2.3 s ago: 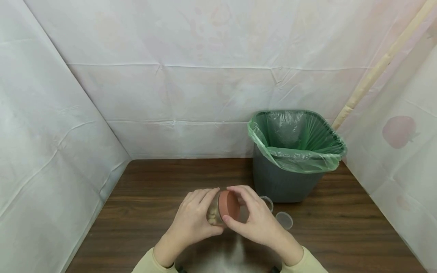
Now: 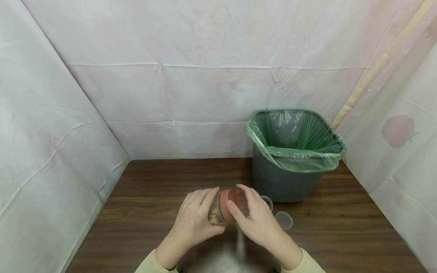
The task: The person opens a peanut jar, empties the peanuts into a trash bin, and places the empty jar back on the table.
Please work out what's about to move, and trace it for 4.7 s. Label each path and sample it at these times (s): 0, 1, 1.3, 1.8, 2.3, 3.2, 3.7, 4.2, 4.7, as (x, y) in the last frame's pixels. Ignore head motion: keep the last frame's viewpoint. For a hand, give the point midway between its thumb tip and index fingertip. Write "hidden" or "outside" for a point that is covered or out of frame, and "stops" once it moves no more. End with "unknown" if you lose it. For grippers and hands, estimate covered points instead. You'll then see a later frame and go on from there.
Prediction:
clear wide peanut jar: (214, 209) (215, 210) (214, 211) (213, 210) (213, 212) (213, 211) (213, 209) (210, 205) (202, 192)
left hand: (221, 209) (222, 209) (222, 210) (221, 212) (222, 214) (222, 214) (220, 211) (214, 206) (203, 194)
right hand: (231, 195) (227, 199) (226, 201) (224, 205) (224, 210) (226, 211) (228, 208) (227, 207) (221, 213)

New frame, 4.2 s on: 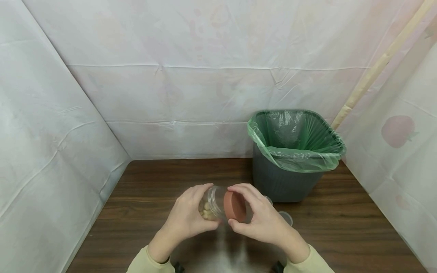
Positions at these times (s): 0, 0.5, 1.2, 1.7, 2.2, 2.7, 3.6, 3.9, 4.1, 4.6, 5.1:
clear wide peanut jar: (210, 205) (203, 192) (195, 186) (195, 186) (196, 186) (196, 187) (192, 181) (193, 168) (197, 156) (203, 128) (211, 114)
reddish-brown jar lid: (235, 207) (230, 213) (227, 221) (229, 223) (229, 224) stops
left hand: (215, 206) (204, 194) (198, 188) (198, 188) (198, 188) (199, 188) (195, 183) (196, 170) (199, 158) (205, 128) (215, 115)
right hand: (228, 207) (221, 213) (220, 222) (221, 224) (222, 226) (222, 227) (246, 195) (286, 165) (311, 144) (331, 122) (336, 128)

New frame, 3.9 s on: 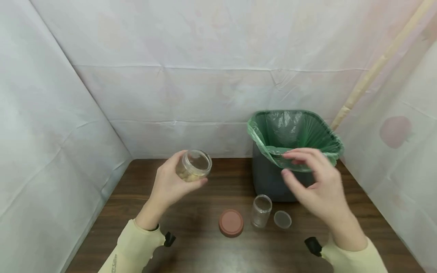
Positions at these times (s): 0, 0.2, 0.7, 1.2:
clear wide peanut jar: (193, 167) (197, 154) (203, 127) (211, 114)
left hand: (196, 168) (199, 157) (205, 128) (215, 114)
right hand: (284, 164) (309, 144) (330, 123) (334, 128)

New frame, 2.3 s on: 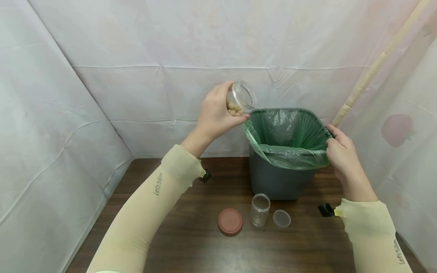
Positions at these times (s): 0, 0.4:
clear wide peanut jar: (240, 100) (254, 104)
left hand: (241, 99) (253, 102)

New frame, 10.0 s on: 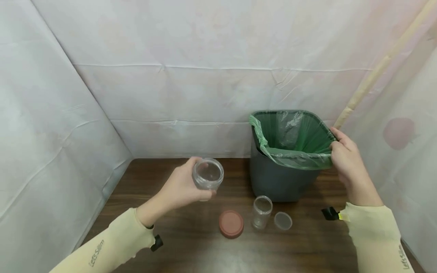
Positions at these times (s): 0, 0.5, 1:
clear wide peanut jar: (207, 175) (199, 207) (201, 211)
left hand: (209, 179) (201, 209) (202, 213)

